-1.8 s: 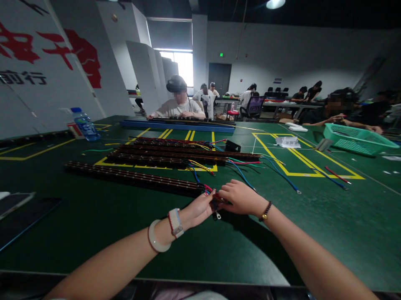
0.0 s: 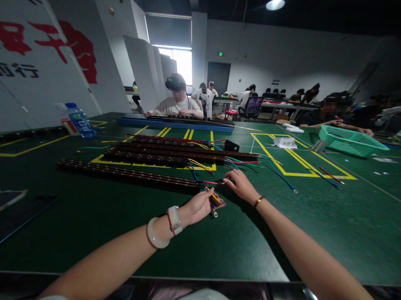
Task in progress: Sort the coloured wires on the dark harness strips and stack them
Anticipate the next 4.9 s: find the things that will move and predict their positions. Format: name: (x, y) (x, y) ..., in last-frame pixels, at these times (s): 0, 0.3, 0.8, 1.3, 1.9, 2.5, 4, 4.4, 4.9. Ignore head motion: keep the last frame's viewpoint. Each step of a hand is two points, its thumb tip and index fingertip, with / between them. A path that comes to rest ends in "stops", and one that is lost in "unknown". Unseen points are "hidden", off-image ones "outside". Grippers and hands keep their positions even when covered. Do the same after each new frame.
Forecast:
right hand: (224, 180)/(226, 181) (222, 210)/(224, 202) (218, 184)/(222, 191) (181, 171)/(188, 175) (220, 186)/(218, 183) (235, 199)/(231, 196) unknown

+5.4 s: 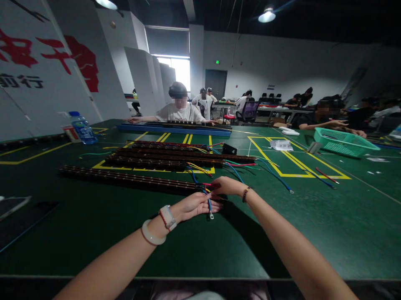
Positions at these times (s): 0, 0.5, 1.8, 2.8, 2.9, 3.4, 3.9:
right hand: (213, 194)/(214, 193) (212, 196)/(212, 199) (219, 191)/(223, 194) (215, 213)/(218, 206) (216, 198)/(221, 201) (200, 171)/(207, 180) (217, 168)/(221, 181)

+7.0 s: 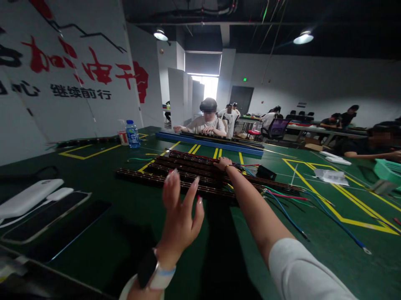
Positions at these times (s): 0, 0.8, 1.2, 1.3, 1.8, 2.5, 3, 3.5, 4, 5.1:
long dark harness strip with coloured wires: (179, 187) (182, 189) (185, 190) (188, 190) (190, 192) (188, 191) (188, 191) (187, 190) stops

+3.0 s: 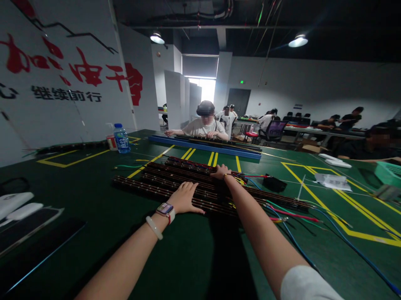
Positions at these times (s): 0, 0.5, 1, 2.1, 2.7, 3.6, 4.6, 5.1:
long dark harness strip with coloured wires: (180, 201) (179, 200) (180, 199) (178, 200) (182, 201) (204, 212) (224, 226) (278, 248)
bundle of dark harness strips: (200, 183) (200, 183) (201, 182) (201, 183) (203, 185) (228, 201) (253, 214) (312, 242)
left hand: (204, 214)/(199, 183) (204, 214)/(199, 185) (203, 214)/(200, 185) (200, 213)/(197, 187) (200, 215)/(199, 185) (223, 231)/(222, 193) (244, 246)/(241, 201) (295, 264)/(293, 220)
right hand: (210, 175)/(216, 169) (211, 176)/(216, 168) (213, 176)/(217, 168) (212, 175)/(216, 169) (213, 176)/(216, 171) (239, 187)/(245, 181) (263, 199)/(271, 192) (322, 224)/(333, 221)

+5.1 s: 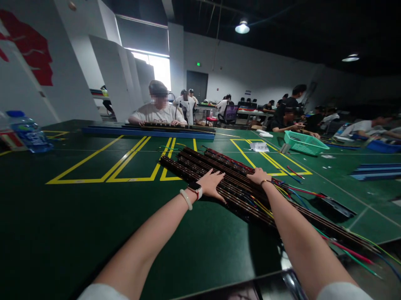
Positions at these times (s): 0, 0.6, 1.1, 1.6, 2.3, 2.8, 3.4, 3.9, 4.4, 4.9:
long dark harness strip with coloured wires: (211, 193) (252, 180) (255, 179) (263, 180) (259, 183) stops
bundle of dark harness strips: (234, 184) (277, 177) (280, 177) (281, 177) (283, 182) (274, 177) (278, 180) stops
short dark harness strip with coloured wires: hidden hidden hidden hidden hidden hidden (274, 163) (208, 157) (123, 199) (125, 200)
left hand: (226, 202)/(227, 176) (262, 191)/(267, 172) (264, 188)/(269, 169) (211, 201)/(214, 181) (201, 206)/(205, 191) (201, 206)/(204, 192) (201, 206)/(206, 192) (207, 237)/(217, 242) (206, 254)/(212, 264) (212, 232)/(214, 233)
right hand: (247, 175)/(254, 171) (288, 178)/(295, 176) (292, 179)/(301, 179) (258, 166)/(260, 159) (263, 178)/(269, 178) (262, 179)/(270, 180) (279, 168)/(282, 167) (217, 163)/(221, 161) (153, 202)/(156, 195) (195, 201)/(198, 200)

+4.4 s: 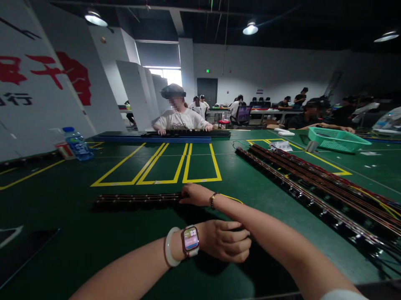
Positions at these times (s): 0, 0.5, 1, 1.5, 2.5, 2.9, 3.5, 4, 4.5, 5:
left hand: (240, 259)/(248, 271) (244, 235)/(245, 237) (231, 201)/(239, 218) (222, 195)/(232, 202) (219, 197)/(222, 197) (218, 198)/(220, 197) (224, 200)/(226, 200) (222, 197)/(226, 199) stops
right hand: (180, 204)/(182, 196) (220, 203)/(222, 203) (223, 206)/(223, 207) (223, 197)/(225, 202) (219, 202)/(216, 201) (217, 209)/(214, 199) (227, 204)/(225, 203) (230, 190)/(231, 189) (228, 191)/(229, 189) (230, 206)/(222, 205)

